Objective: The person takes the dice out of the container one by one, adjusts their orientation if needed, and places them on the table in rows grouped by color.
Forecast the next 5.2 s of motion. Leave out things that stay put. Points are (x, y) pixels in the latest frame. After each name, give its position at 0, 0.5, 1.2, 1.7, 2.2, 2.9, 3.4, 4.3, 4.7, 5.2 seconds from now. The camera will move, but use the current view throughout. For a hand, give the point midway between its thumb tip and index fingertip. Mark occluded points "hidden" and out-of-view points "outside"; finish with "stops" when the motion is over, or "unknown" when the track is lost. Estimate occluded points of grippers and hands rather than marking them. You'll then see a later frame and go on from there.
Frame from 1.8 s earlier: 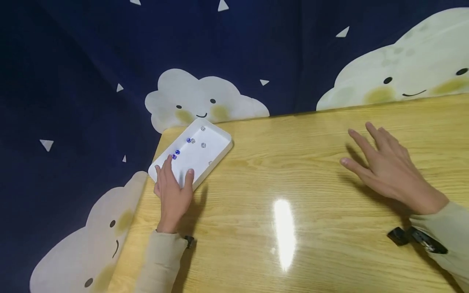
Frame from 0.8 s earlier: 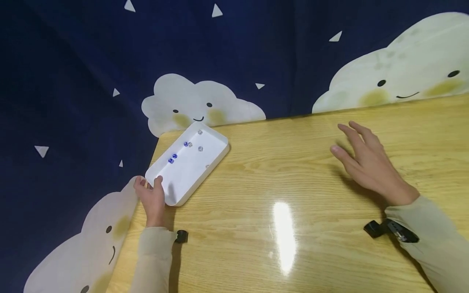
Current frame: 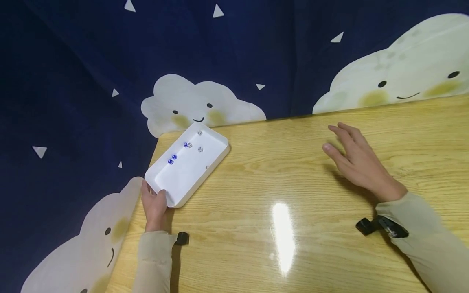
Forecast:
white plastic tray: (187, 164) (187, 164) (193, 165) (202, 166) (213, 167) (235, 168) (248, 169) (268, 172) (275, 173) (276, 172)
white die with blue pips: (200, 149) (200, 149) (207, 151) (217, 154) (228, 156) (250, 159) (264, 163) (284, 170) (291, 170) (291, 170)
white die with red pips: (207, 167) (207, 167) (212, 172) (220, 176) (229, 180) (247, 187) (259, 191) (275, 199) (281, 199) (281, 199)
left hand: (154, 186) (155, 185) (158, 184) (164, 181) (173, 178) (192, 172) (204, 168) (221, 164) (226, 164) (227, 163)
right hand: (329, 135) (321, 137) (306, 138) (298, 142) (290, 144) (280, 146) (288, 145) (310, 149) (318, 149) (318, 150)

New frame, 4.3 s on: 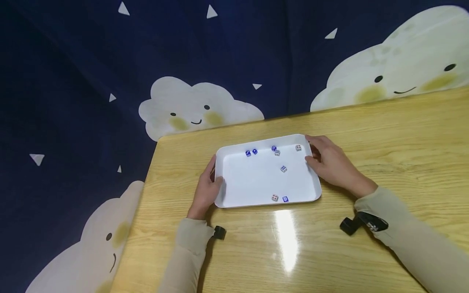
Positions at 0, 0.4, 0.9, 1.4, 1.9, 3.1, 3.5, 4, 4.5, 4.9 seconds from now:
left hand: (220, 165) (225, 164) (226, 164) (226, 164) (226, 164) (224, 154) (229, 155) (225, 154) (228, 160) (226, 163)

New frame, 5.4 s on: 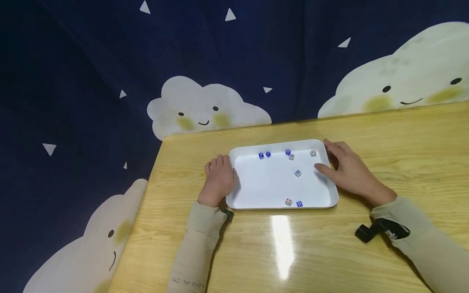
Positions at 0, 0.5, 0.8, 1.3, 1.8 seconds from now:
right hand: (322, 152) (319, 148) (309, 148) (300, 156) (301, 165)

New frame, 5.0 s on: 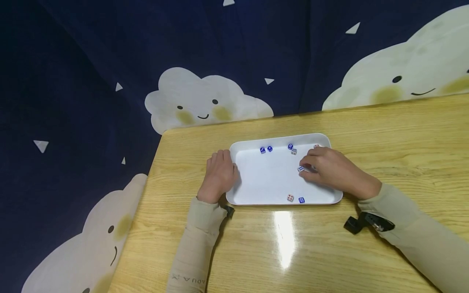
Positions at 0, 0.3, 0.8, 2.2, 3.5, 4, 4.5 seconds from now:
white die with blue pips: (301, 169) (301, 169) (299, 168) (310, 155) (334, 138) (337, 138) (339, 140)
right hand: (304, 170) (304, 170) (301, 170) (312, 159) (336, 141) (339, 141) (341, 142)

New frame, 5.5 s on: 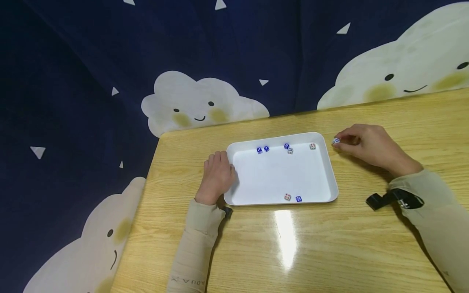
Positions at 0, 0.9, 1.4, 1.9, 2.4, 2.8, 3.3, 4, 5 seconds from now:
right hand: (337, 143) (338, 144) (338, 144) (338, 143) (337, 141) (333, 140) (325, 145) (310, 159) (296, 177)

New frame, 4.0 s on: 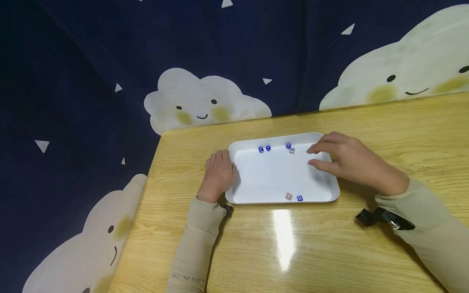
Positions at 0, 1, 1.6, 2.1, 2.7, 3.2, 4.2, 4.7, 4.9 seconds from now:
right hand: (312, 159) (298, 176) (291, 185) (286, 192) (284, 195) (283, 196) (285, 195) stops

